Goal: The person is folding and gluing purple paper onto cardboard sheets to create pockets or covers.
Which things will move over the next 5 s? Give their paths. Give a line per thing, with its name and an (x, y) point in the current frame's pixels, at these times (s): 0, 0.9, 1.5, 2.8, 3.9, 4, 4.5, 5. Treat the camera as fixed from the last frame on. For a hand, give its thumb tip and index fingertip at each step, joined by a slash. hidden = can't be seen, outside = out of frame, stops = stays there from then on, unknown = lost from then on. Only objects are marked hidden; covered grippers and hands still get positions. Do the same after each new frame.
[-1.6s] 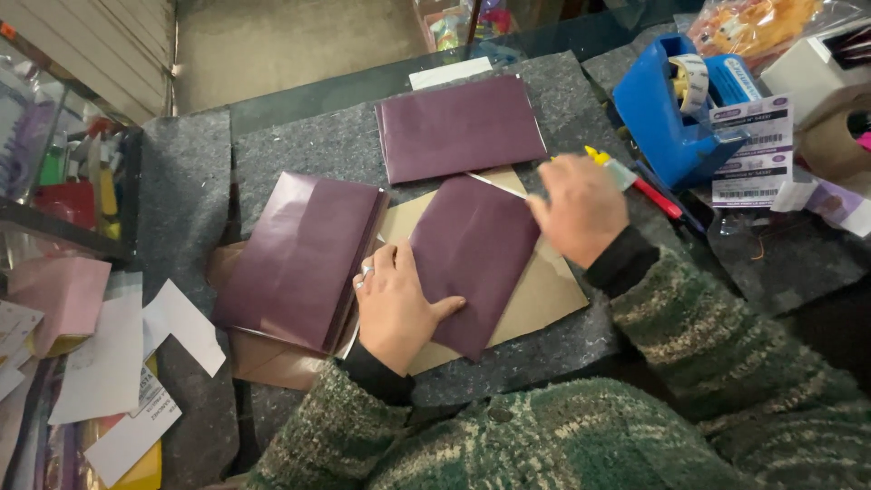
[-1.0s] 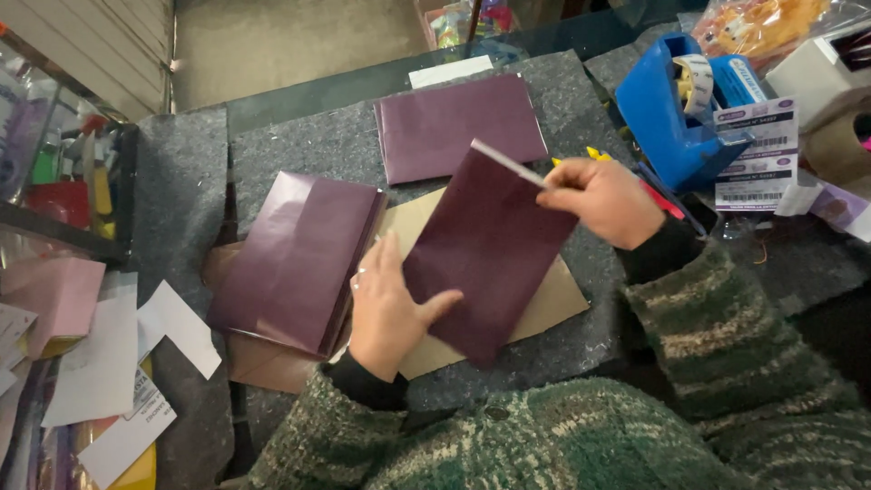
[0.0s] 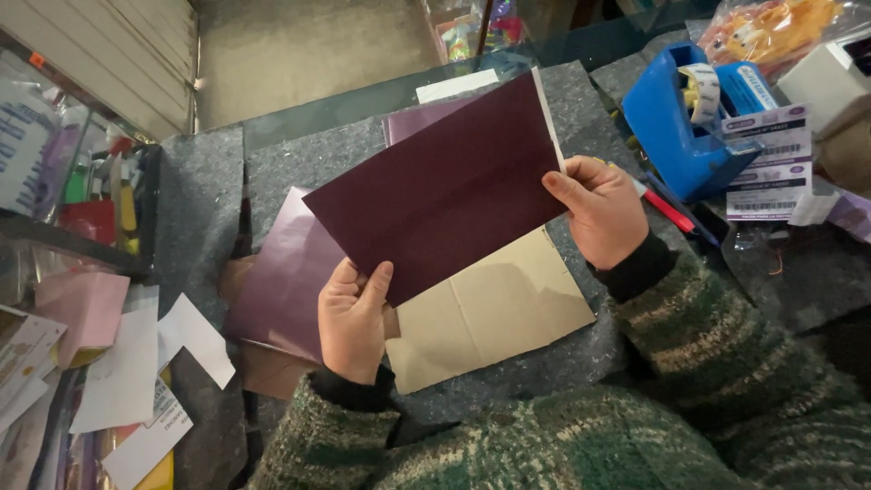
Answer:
purple paper envelope: (442, 188) (450, 234) (460, 224) (467, 242) (466, 263) (466, 262) (466, 266) (457, 267)
left hand: (383, 263)/(386, 244) (438, 200)/(430, 191) (437, 167)/(431, 180) (453, 178)/(453, 178) (470, 195)/(473, 187) (473, 198)/(472, 194) (474, 205)/(473, 200) (461, 201)/(450, 205)
right hand: (553, 177)/(545, 182) (548, 198)/(542, 202) (548, 197)/(530, 184) (538, 204)/(524, 190) (532, 205)/(533, 175) (530, 204)/(529, 181) (530, 193)/(536, 184) (532, 229)/(546, 217)

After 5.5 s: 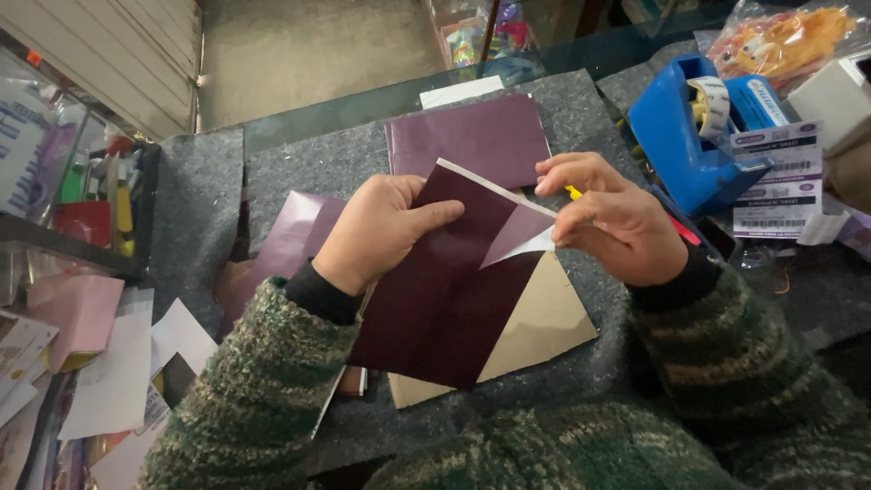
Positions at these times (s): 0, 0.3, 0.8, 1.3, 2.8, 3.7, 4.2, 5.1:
purple paper envelope: (452, 275) (453, 273) (457, 271) (465, 242) (460, 218) (479, 267) (492, 257) (494, 257)
left hand: (456, 209)/(453, 216) (450, 209)/(450, 215) (441, 203)/(449, 210) (406, 185)/(420, 173) (359, 236)/(368, 241) (487, 330)/(469, 281) (518, 351)/(465, 271) (491, 271)/(447, 223)
right hand: (551, 250)/(561, 242) (564, 272)/(568, 267) (576, 284)/(581, 281) (517, 240)/(512, 187) (548, 196)/(545, 168) (514, 293)/(503, 252) (493, 332)/(492, 261) (465, 278)/(450, 230)

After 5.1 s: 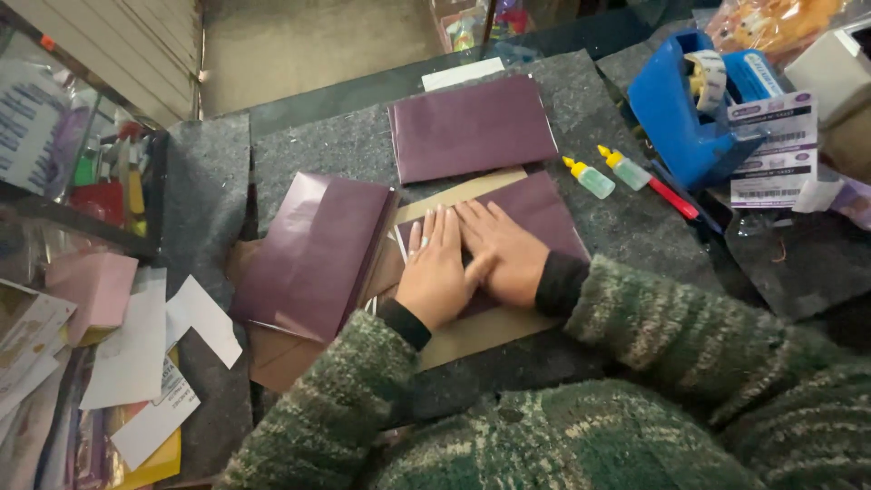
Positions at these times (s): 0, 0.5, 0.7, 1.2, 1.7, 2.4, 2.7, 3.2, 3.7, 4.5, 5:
purple paper envelope: (497, 238) (486, 240) (486, 242) (493, 238) (496, 240) (490, 243) (483, 245) (488, 251) (484, 160) (490, 142) (490, 142)
purple paper envelope: (312, 256) (312, 256) (312, 256) (312, 256) (312, 256) (312, 256) (312, 256) (312, 256) (318, 245) (314, 239) (326, 230)
left hand: (494, 252)/(450, 204) (497, 290)/(432, 216) (497, 288)/(432, 215) (445, 237)/(439, 212) (454, 241)/(441, 213) (479, 267)/(435, 208) (478, 268)/(432, 209) (421, 220)/(394, 185) (333, 220)/(290, 204) (379, 248)/(301, 219) (369, 231)/(286, 202)
right hand: (468, 260)/(453, 212) (486, 265)/(512, 183) (493, 258)/(525, 177) (484, 331)/(475, 256) (484, 365)/(460, 285) (517, 319)/(552, 231) (503, 281)/(522, 209) (513, 219)/(533, 163) (552, 105)/(548, 97) (374, 210)/(399, 189) (385, 174)/(390, 168)

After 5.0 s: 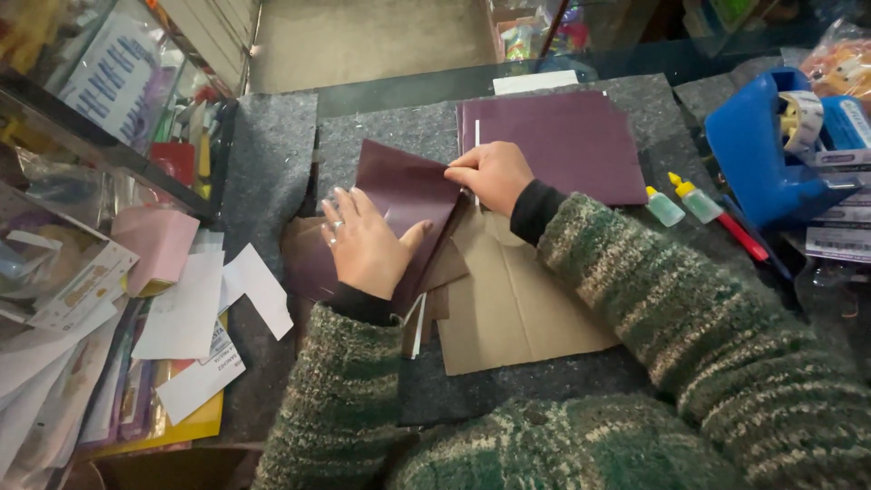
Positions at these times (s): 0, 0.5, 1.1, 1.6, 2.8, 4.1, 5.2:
purple paper envelope: (385, 222) (463, 149) (493, 151) (512, 148) (503, 155) (535, 255) (537, 262)
left hand: (427, 228)/(352, 190) (398, 185)/(295, 156) (418, 204)/(417, 188) (426, 209)/(426, 193) (404, 200)/(386, 173) (523, 305)/(494, 250) (485, 307)/(490, 298)
right hand: (450, 175)/(454, 170) (591, 134)/(578, 127) (610, 152)/(604, 134) (625, 153)/(629, 150) (629, 152)/(628, 150) (600, 275)/(599, 225) (632, 277)/(630, 269)

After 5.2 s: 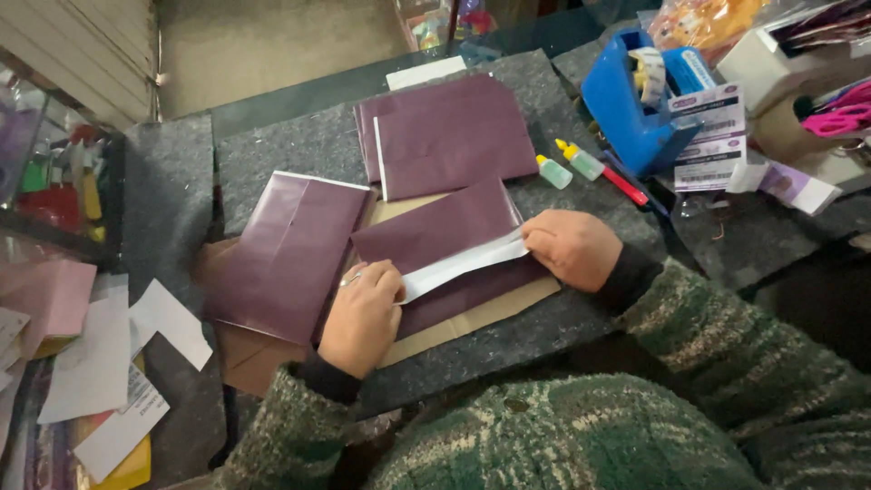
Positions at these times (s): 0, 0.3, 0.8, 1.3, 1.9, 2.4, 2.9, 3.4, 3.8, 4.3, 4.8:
purple paper envelope: (449, 252) (445, 254) (439, 261) stops
small glue bottle with yellow cap: (554, 171) (554, 171) (540, 178) (579, 156) (471, 223) (508, 211) (509, 209) (488, 217) (467, 224) (510, 205) (485, 215)
left hand: (398, 304)/(400, 295) (426, 286)/(433, 254) (450, 281)/(452, 267) (448, 287)/(453, 272) (451, 289)/(456, 271) (451, 287)/(455, 271) (452, 285)/(457, 271) (453, 290)/(458, 271) (453, 290)/(458, 270) (455, 290)/(457, 276) (459, 296)/(454, 268)
right hand: (531, 251)/(527, 244) (522, 258)/(522, 250) (539, 202)/(555, 186) (574, 161)/(578, 152) (471, 233)/(471, 222) (505, 215)/(510, 209) (504, 223)/(509, 207) (483, 221)/(489, 214) (467, 236)/(467, 222) (506, 219)/(508, 205) (482, 223)/(484, 215)

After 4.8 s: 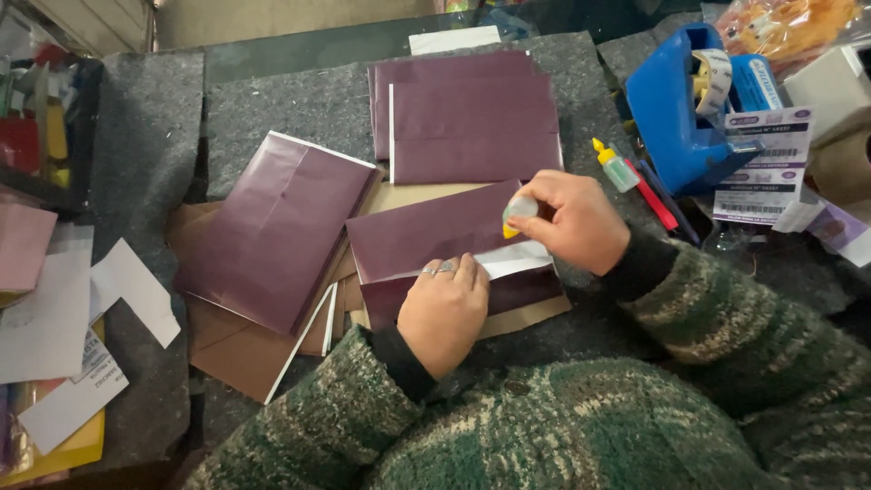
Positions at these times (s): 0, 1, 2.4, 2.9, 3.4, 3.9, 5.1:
small glue bottle with yellow cap: (519, 214) (547, 208) (550, 212) (531, 218) (484, 232) (451, 234) (365, 259)
left hand: (475, 297)/(474, 265) (476, 296)/(475, 279) (477, 297)/(476, 282) (477, 298)/(474, 284) (478, 301)/(475, 285) (482, 307)/(476, 271) (497, 305)/(498, 289)
right hand: (512, 221)/(515, 212) (539, 218)/(544, 210) (542, 218)/(549, 212) (521, 226)/(527, 217) (478, 239)/(483, 227) (450, 243)/(451, 232) (368, 271)/(360, 254)

